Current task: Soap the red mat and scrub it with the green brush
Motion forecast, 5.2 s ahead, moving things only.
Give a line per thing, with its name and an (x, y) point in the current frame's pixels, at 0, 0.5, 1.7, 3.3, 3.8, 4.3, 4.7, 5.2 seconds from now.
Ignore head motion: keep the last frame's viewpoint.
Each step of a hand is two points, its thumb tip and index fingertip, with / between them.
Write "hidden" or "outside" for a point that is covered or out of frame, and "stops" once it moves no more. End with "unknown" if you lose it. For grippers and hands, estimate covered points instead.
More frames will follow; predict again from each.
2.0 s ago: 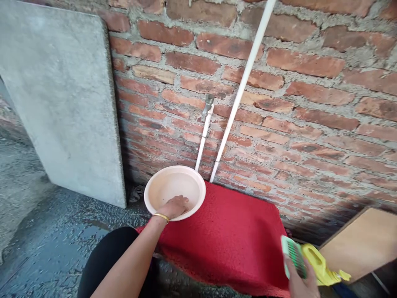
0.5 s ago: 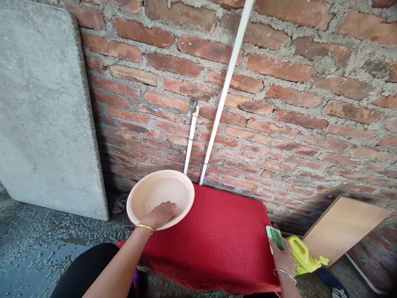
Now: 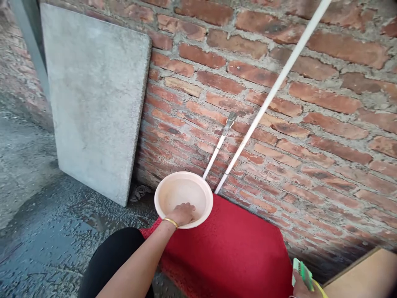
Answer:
green and white scrub brush: hidden hidden (294, 268) (276, 249) (285, 255) (213, 217) (214, 217) (240, 227)

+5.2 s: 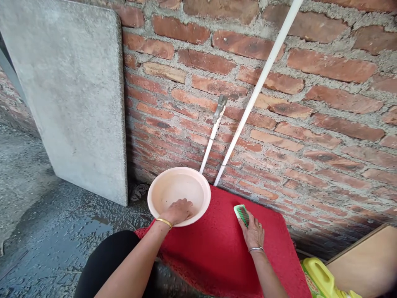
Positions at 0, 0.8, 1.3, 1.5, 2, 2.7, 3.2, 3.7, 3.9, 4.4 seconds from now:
green and white scrub brush: (242, 216) (279, 233) (213, 198) (227, 198) (288, 234) (234, 224) (220, 227) (293, 270) (299, 273) (188, 241)
right hand: (241, 218)/(247, 212) (276, 232)/(285, 231) (211, 201)/(214, 193) (226, 201)/(231, 195) (285, 233)/(295, 235) (235, 227)/(238, 220) (220, 232)/(223, 222) (292, 271)/(298, 266) (292, 273)/(302, 266) (190, 249)/(192, 234)

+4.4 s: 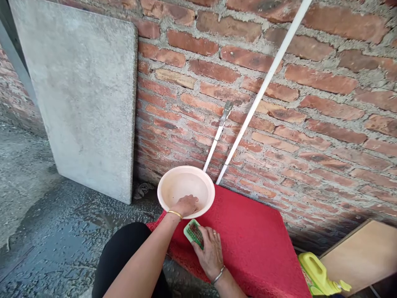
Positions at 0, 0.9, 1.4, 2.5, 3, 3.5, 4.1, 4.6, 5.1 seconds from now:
green and white scrub brush: (194, 234) (241, 250) (269, 260) (291, 264) (284, 259) (276, 254) (218, 222) (293, 252) (247, 228)

